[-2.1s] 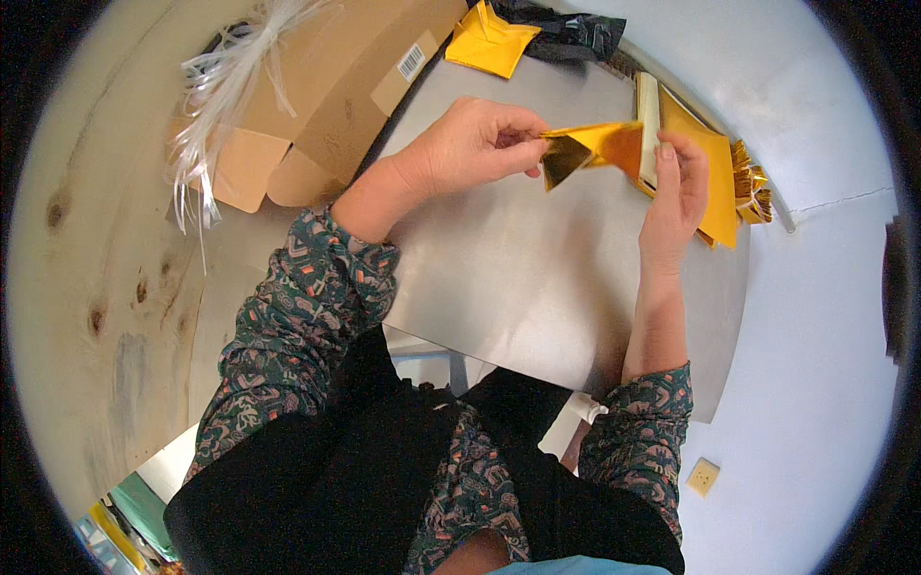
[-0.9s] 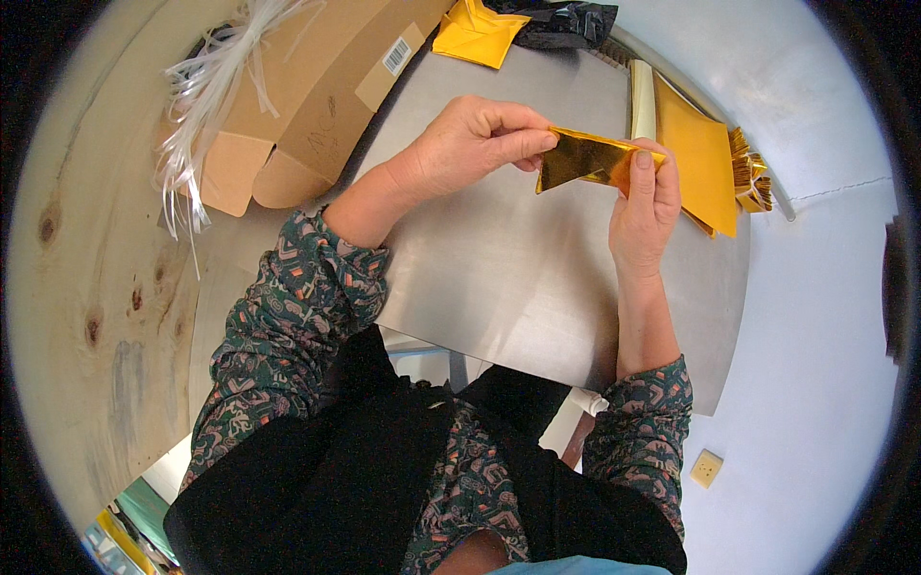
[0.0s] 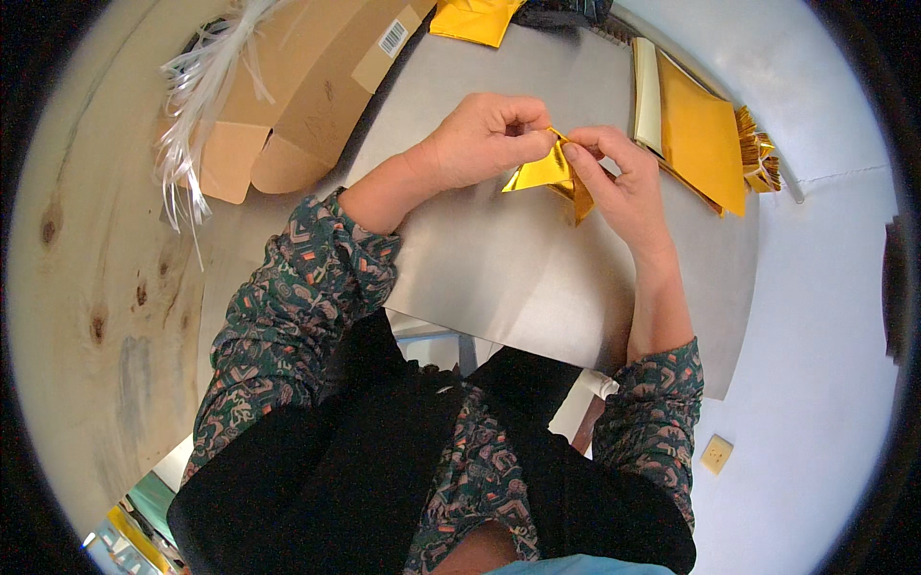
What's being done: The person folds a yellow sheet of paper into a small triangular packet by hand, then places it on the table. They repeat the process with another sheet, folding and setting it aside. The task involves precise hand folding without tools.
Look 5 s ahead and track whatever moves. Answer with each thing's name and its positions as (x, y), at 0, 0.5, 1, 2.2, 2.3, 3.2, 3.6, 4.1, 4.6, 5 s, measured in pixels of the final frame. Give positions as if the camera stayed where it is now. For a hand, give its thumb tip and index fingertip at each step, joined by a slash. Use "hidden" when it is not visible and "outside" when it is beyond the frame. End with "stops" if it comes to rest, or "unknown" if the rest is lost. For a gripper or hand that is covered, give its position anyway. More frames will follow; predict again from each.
folded gold paper packet: (558, 172) (557, 176) (560, 168) (554, 171) (554, 173) (575, 156) (560, 158) (546, 100) (526, 119) (527, 45)
left hand: (549, 139)/(532, 151) (553, 131)/(536, 150) (553, 129)/(530, 138) (544, 132)/(527, 149) (543, 131)/(527, 149) (539, 150)/(512, 171) (536, 123)/(552, 115) (511, 92)/(516, 97) (520, 116)/(549, 138) (439, 44)/(440, 37)
right hand: (570, 151)/(568, 144) (566, 148)/(562, 155) (569, 139)/(563, 146) (559, 142)/(559, 149) (557, 143)/(556, 150) (579, 127)/(574, 139) (571, 122)/(556, 127) (597, 111)/(560, 112) (560, 127)/(547, 104) (554, 58)/(546, 67)

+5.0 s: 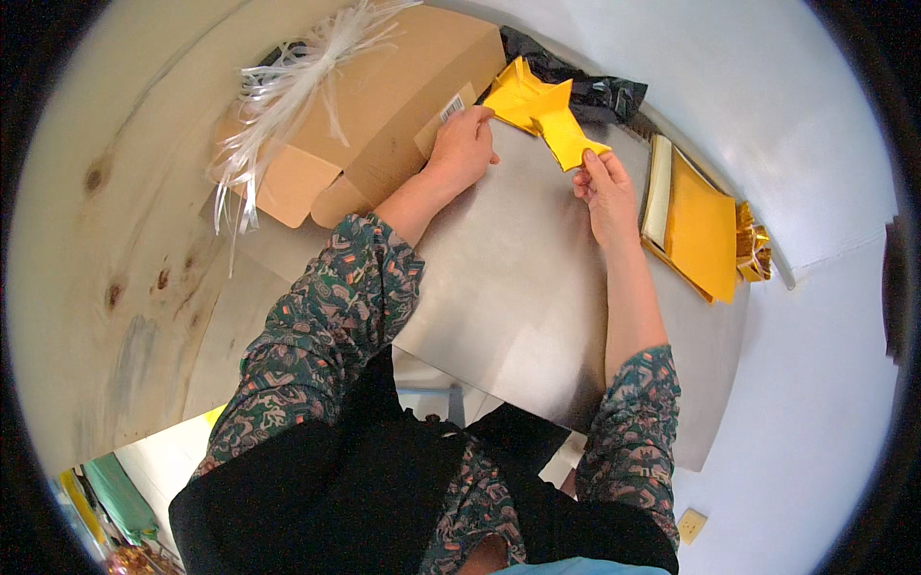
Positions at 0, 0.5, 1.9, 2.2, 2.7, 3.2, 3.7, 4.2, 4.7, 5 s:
folded gold paper packet: (567, 138) (537, 115) (538, 130) (536, 131) (533, 126) (526, 105) (528, 106) (521, 110) stops
left hand: (492, 124)/(493, 116) (491, 108)/(486, 98) (507, 108)/(504, 124) (503, 115)/(502, 115) (492, 112)/(489, 100) (493, 112)/(489, 88) (491, 115)/(493, 114) (495, 122)/(498, 122) (489, 120)/(494, 115) (484, 120)/(489, 116)
right hand: (588, 153)/(581, 160) (553, 117)/(555, 125) (569, 122)/(565, 128) (562, 127)/(560, 129) (550, 132)/(549, 131) (542, 116)/(547, 112) (567, 176)/(573, 157) (676, 254)/(692, 235) (667, 237)/(677, 227) (669, 232)/(675, 222)

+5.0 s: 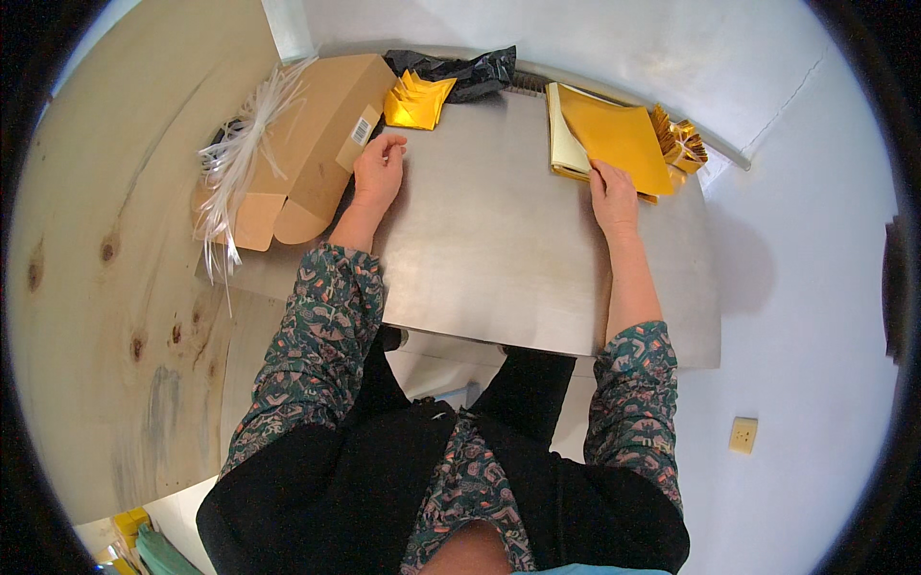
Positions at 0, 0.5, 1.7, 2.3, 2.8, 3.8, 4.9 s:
gold foil sheet with cream back: (616, 139) (613, 141) (611, 147) (611, 147) (608, 145) (544, 109) (496, 269)
left hand: (396, 145)/(401, 142) (394, 148)/(399, 145) (392, 158)/(399, 155) (391, 159)/(398, 157) (391, 160)/(397, 158) (390, 162)/(396, 158) (435, 345)/(463, 294)
right hand: (592, 172)/(595, 161) (597, 170)/(599, 169) (591, 183)/(599, 184) (598, 181)/(603, 176) (592, 183)/(601, 182) (572, 184)/(574, 172) (573, 259)/(587, 225)

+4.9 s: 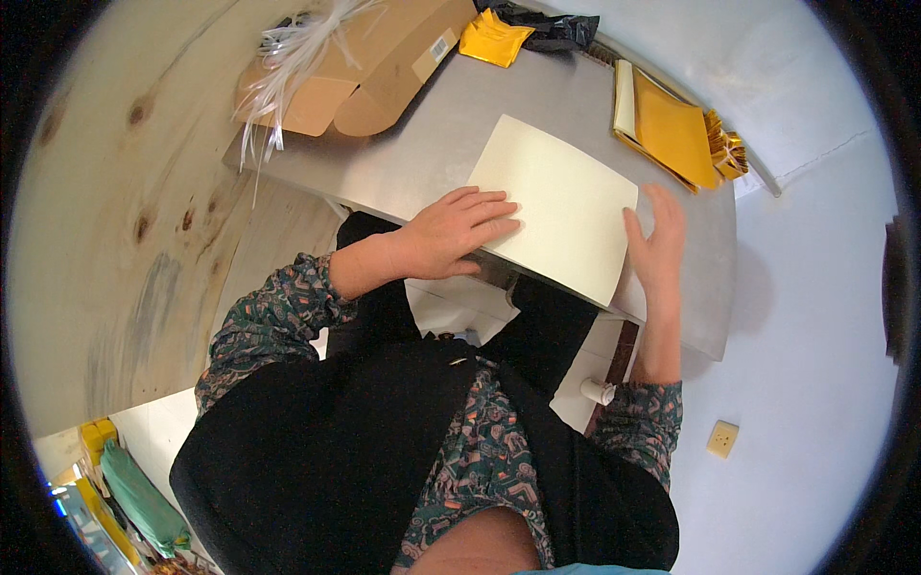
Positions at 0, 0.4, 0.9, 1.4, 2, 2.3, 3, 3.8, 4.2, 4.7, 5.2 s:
gold foil sheet with cream back: (554, 206) (553, 198) (553, 195) (559, 183) (556, 180) (563, 187) (569, 177) (569, 187) (561, 212) (567, 222) (585, 231)
left hand: (478, 267)/(519, 222) (482, 259)/(516, 223) (487, 262)/(516, 236) (529, 194)/(535, 176) (541, 152)/(540, 121) (542, 157)/(544, 123) (527, 112)/(516, 115) (536, 157)/(537, 134) (534, 193)/(533, 167) (531, 189)/(523, 179) (529, 187)/(524, 177)
right hand: (621, 216)/(640, 190) (546, 297)/(552, 241) (558, 288)/(555, 245) (606, 207)/(604, 204) (589, 208)/(586, 206) (606, 188)/(603, 186) (612, 186)/(616, 186) (612, 188)/(615, 184) (600, 208)/(605, 203) (634, 229)/(643, 210) (649, 253)/(662, 235)

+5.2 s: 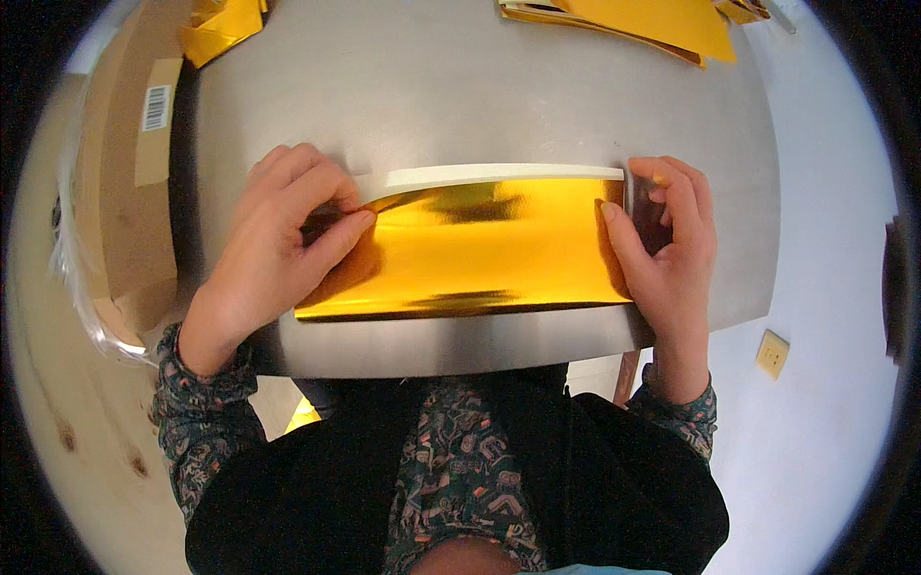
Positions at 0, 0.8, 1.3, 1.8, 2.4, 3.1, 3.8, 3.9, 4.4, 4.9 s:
gold foil sheet with cream back: (478, 244) (478, 250) (479, 243) (473, 240) (483, 259) (438, 370) (383, 466) (378, 468) (381, 467) (394, 438)
left hand: (354, 216)/(336, 210) (333, 228)/(322, 218) (330, 224)/(313, 214) (337, 217)/(335, 188) (519, 201)/(518, 167) (533, 321)/(532, 265) (457, 467)/(425, 427) (448, 463)/(428, 430) (460, 467)/(433, 433) (466, 417)/(453, 387)
right hand: (616, 207)/(635, 171) (606, 216)/(632, 181) (607, 212)/(629, 180) (599, 207)/(614, 173) (596, 194)/(604, 181) (616, 304)/(666, 234) (543, 455)/(569, 445) (533, 474)/(558, 461) (542, 463)/(558, 453) (611, 404)/(615, 389)

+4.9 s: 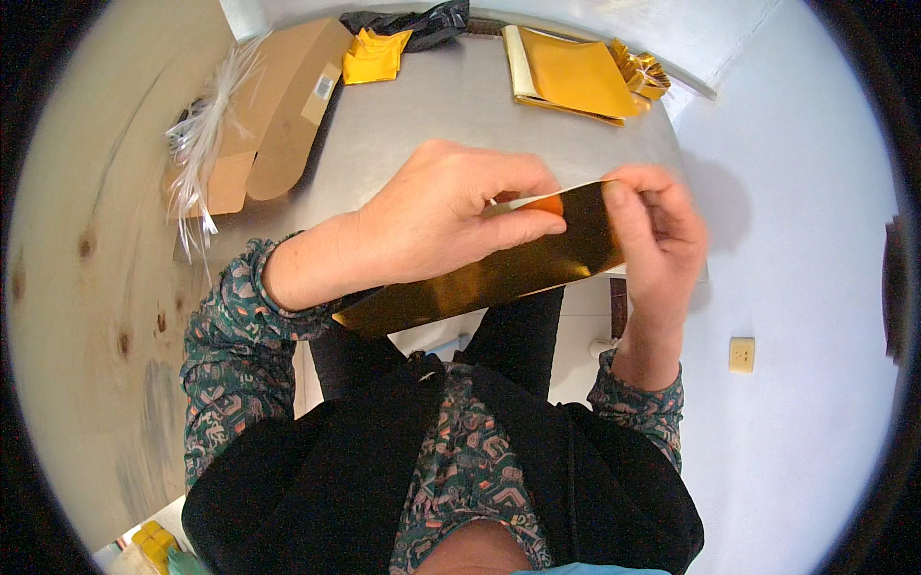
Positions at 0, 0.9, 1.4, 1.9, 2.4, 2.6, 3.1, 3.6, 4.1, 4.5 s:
gold foil sheet with cream back: (489, 269) (545, 189) (539, 193) (536, 193) (513, 207) (508, 211) (523, 214) (506, 207) (498, 199) (494, 207)
left hand: (544, 224)/(538, 203) (404, 150)/(407, 143) (390, 152)/(402, 154) (391, 150)/(400, 151) (354, 167)/(361, 161) (325, 166)/(330, 162) (323, 168)/(332, 166) (363, 164)/(369, 170) (415, 166)/(403, 176) (420, 181)/(412, 176)
right hand: (607, 189)/(606, 180) (743, 207)/(733, 197) (734, 215)/(725, 203) (732, 215)/(723, 203) (709, 218)/(704, 214) (700, 215)/(697, 207) (689, 211)/(683, 202) (671, 186)/(659, 180) (582, 175)/(581, 182) (578, 185)/(580, 187)

